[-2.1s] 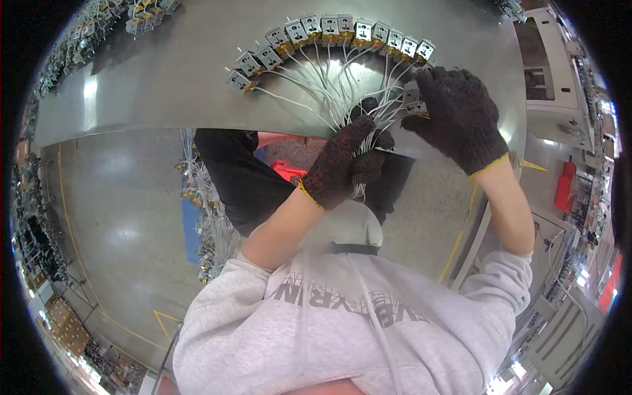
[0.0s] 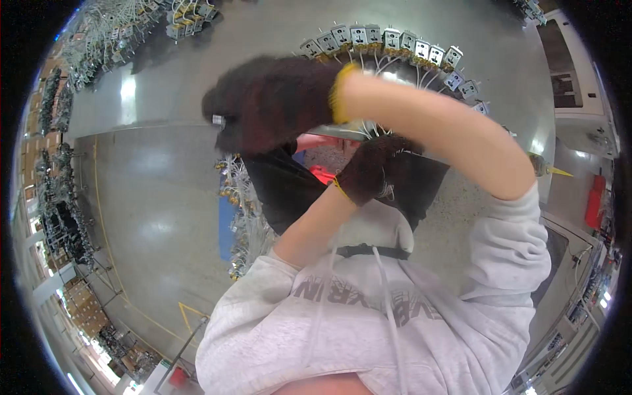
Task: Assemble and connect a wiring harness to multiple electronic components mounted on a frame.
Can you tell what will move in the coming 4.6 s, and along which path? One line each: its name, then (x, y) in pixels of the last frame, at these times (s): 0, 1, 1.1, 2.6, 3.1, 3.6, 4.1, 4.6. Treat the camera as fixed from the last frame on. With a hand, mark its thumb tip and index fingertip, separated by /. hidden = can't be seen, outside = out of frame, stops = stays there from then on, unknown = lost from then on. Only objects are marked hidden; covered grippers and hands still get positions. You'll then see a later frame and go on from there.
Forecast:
bunch of metal thermostats with white leads: (387, 71) (384, 69) (385, 73) (385, 97) (391, 100) (398, 99) (391, 98) (389, 100)
left hand: (403, 146)/(412, 142) (410, 149)/(421, 154) (411, 147)/(421, 152) (383, 118)/(413, 114) (396, 122)/(413, 114) (392, 120)/(412, 114) (390, 117)/(413, 114) (395, 125)/(412, 116)
right hand: (238, 133)/(234, 112) (282, 103)/(258, 92) (280, 102)/(257, 87) (482, 112)/(509, 98) (480, 138)/(506, 127) (459, 120)/(485, 101) (452, 120)/(467, 107) (472, 109)/(492, 100)

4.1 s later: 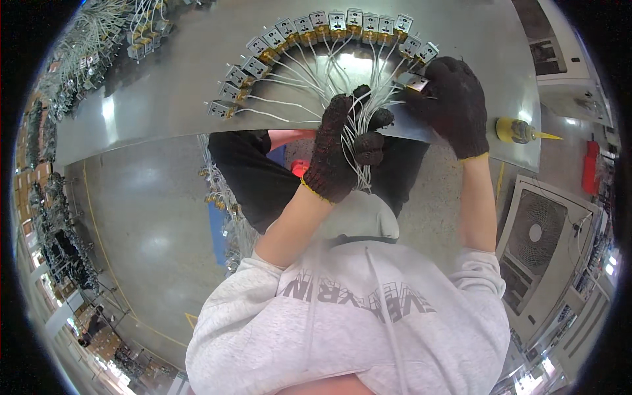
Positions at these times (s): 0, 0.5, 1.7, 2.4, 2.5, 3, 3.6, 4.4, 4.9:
left hand: (341, 97)/(367, 89) (346, 104)/(365, 92) (366, 100)/(380, 89) (371, 110)/(375, 96) (372, 112)/(376, 98) (370, 106)/(372, 111) (372, 110)/(380, 125) (374, 118)/(383, 106) (375, 116)/(381, 92)
right hand: (414, 89)/(429, 73) (436, 75)/(459, 64) (398, 47)/(414, 9) (397, 50)/(401, 15) (397, 50)/(404, 16) (396, 47)/(406, 22) (455, 100)/(477, 80) (438, 88)/(468, 59) (439, 86)/(460, 61)

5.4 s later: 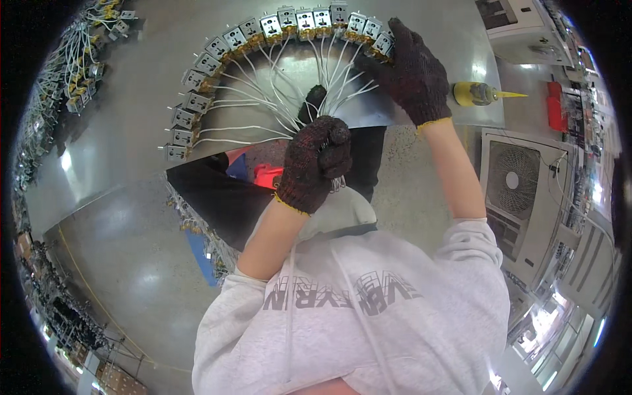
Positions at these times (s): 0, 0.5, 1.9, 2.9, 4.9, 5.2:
bunch of metal thermostats with white leads: (291, 81) (286, 79) (287, 82) (284, 81) (272, 95) (270, 99)
left hand: (325, 119)/(337, 134) (333, 118)/(338, 127) (338, 114)/(342, 125) (348, 121)/(352, 132) (300, 106)/(324, 102) (302, 106)/(323, 114)
right hand: (365, 60)/(396, 25) (351, 45)/(370, 10) (329, 27)/outside (319, 26)/outside (222, 78)/(195, 18) (241, 71)/(211, 34)

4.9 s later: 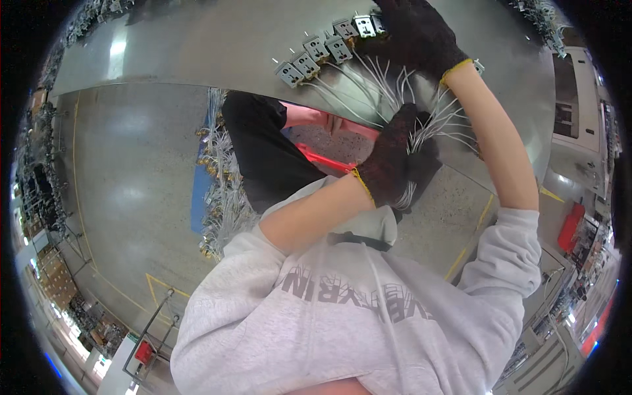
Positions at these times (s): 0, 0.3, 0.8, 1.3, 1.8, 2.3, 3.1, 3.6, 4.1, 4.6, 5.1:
bunch of metal thermostats with white leads: (395, 84) (389, 86) (386, 88) (387, 88) (390, 90) (395, 98) (396, 91) (392, 86) (392, 87) (395, 95) (397, 105)
left hand: (406, 107)/(426, 116) (411, 108)/(424, 124) (409, 111)/(421, 125) (411, 107)/(421, 124) (410, 111)/(423, 123) (422, 141)/(422, 153) (426, 131)/(422, 141) (427, 141)/(423, 152) (427, 140)/(422, 152) (425, 136)/(423, 154) (363, 106)/(415, 115)
right hand: (368, 42)/outside (376, 49)/(371, 3) (358, 55)/(340, 30) (332, 67)/(297, 32) (323, 80)/(286, 43) (307, 88)/(282, 56) (326, 77)/(287, 30) (341, 66)/(308, 27) (341, 64)/(307, 26) (301, 78)/(272, 59) (297, 84)/(268, 59)

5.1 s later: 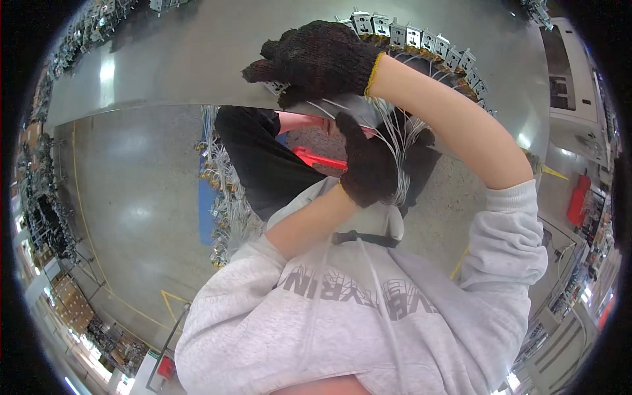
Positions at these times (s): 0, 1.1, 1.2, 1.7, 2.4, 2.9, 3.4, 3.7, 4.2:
bunch of metal thermostats with white leads: (387, 101) (395, 102) (396, 101) (406, 87) (400, 88) (399, 88) (404, 87) (397, 86) (400, 84)
left hand: (354, 106)/(407, 109) (383, 102)/(415, 102) (398, 105)/(420, 115) (424, 120)/(434, 108) (431, 123)/(432, 133) (426, 126)/(424, 140) (429, 127)/(425, 137) (422, 130)/(432, 114) (423, 127)/(426, 131)
right hand: (285, 92)/(253, 71) (285, 85)/(253, 69) (291, 88)/(255, 67) (438, 66)/(462, 18) (471, 108)/(490, 75) (476, 109)/(501, 83) (485, 118)/(498, 96) (476, 111)/(508, 86) (386, 43)/(376, 6)

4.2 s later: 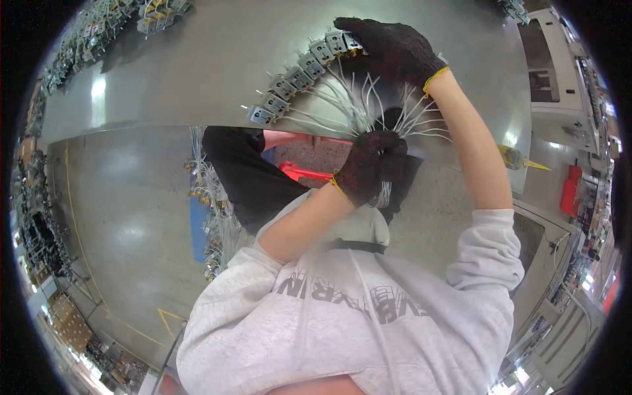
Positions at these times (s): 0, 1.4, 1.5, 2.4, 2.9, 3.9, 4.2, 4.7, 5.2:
yellow squeeze bottle with long nozzle: (511, 158) (511, 158) (511, 158) (511, 158) (524, 162) (339, 43) (270, 73) (304, 66) (290, 73)
left hand: (393, 137)/(397, 140) (386, 133)/(394, 137) (387, 132)/(394, 142) (399, 142)/(393, 153) (408, 146)/(403, 161) (409, 144)/(406, 166) (417, 165)/(424, 164) (421, 174)/(424, 164) (420, 168)/(425, 153)
right hand: (352, 58)/(341, 23) (420, 83)/(439, 42) (416, 80)/(436, 46) (535, 202)/(545, 206) (522, 152)/(526, 145) (456, 11)/outside (400, 11)/outside (410, 28)/(375, 9) (378, 34)/(368, 18)

